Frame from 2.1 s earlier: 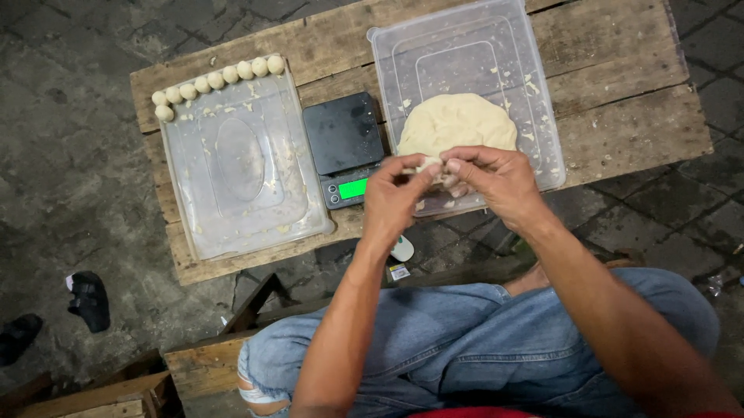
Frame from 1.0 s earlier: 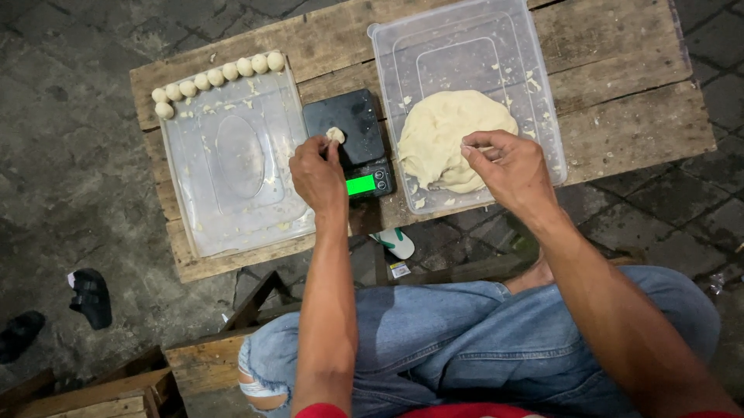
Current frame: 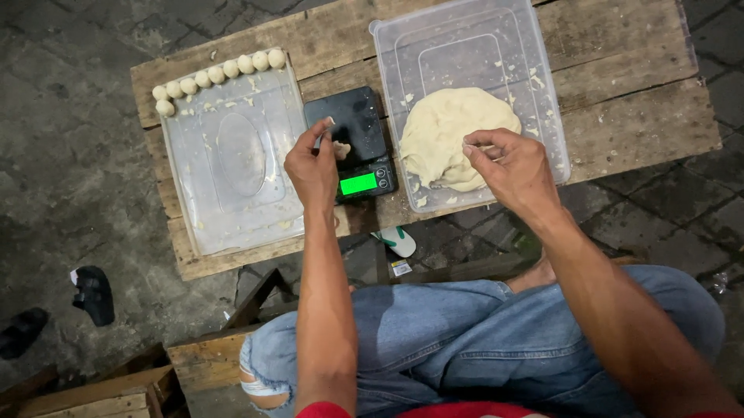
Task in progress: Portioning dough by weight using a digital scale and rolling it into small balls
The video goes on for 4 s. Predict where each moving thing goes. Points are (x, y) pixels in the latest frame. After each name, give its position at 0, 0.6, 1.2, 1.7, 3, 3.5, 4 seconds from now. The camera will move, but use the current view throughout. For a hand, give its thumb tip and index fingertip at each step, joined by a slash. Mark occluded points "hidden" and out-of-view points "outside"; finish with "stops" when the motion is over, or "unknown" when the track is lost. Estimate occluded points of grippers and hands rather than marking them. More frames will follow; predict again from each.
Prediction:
small dough piece: (341, 150) (348, 130) stops
left hand: (329, 137)/(331, 125) (354, 144)/(352, 134) (411, 162)/(399, 139) (411, 155)/(407, 141) (424, 152)/(425, 134) (448, 173)/(461, 137) (459, 167)/(468, 145)
right hand: (471, 149)/(468, 139) (471, 153)/(464, 142) (461, 164)/(460, 143) (450, 170)/(449, 140) (449, 164)/(452, 134) (459, 149)/(468, 135) (469, 140)/(475, 133)

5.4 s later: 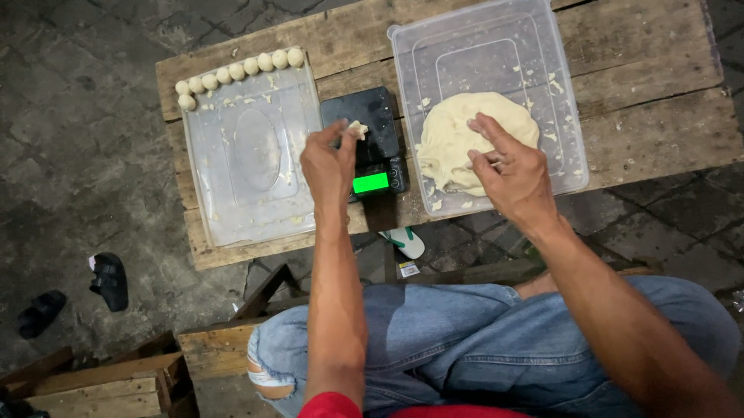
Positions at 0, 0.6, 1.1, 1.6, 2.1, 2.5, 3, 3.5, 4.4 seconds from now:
left hand: (351, 133)/(344, 129) (469, 164)/(477, 145) (426, 156)/(424, 146) (422, 161)/(415, 148) (431, 162)/(425, 140) (428, 162)/(425, 160) (363, 129)/(362, 121) (361, 130)/(357, 127) (360, 133)/(356, 133)
right hand: (477, 155)/(482, 115) (486, 145)/(476, 136) (499, 134)/(493, 131) (478, 157)/(475, 145) (459, 170)/(457, 149) (460, 168)/(458, 151) (462, 168)/(459, 151) (464, 165)/(460, 154) (476, 168)/(478, 158)

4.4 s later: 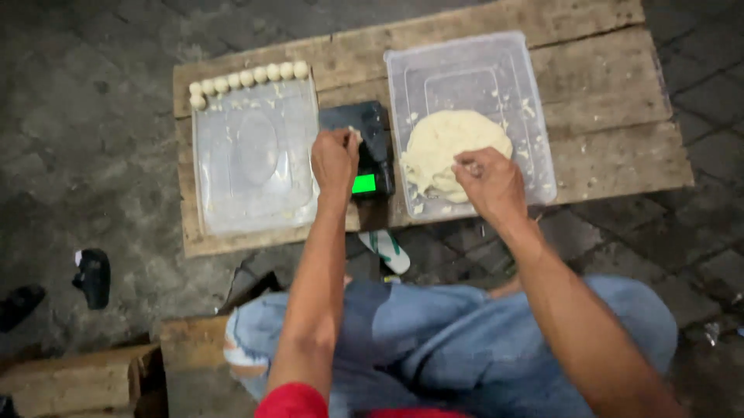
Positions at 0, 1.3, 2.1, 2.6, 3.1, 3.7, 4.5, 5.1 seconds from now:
left hand: (352, 135)/(349, 136) (475, 266)/(454, 281) (385, 170)/(374, 163) (413, 193)/(414, 186) (425, 190)/(419, 185) (350, 130)/(350, 125) (330, 130)/(331, 128) (449, 256)/(450, 267)
right hand: (453, 169)/(456, 161) (465, 157)/(471, 149) (462, 177)/(466, 165) (449, 185)/(447, 166) (438, 190)/(431, 172) (438, 183)/(432, 171) (441, 170)/(444, 160) (450, 163)/(452, 163)

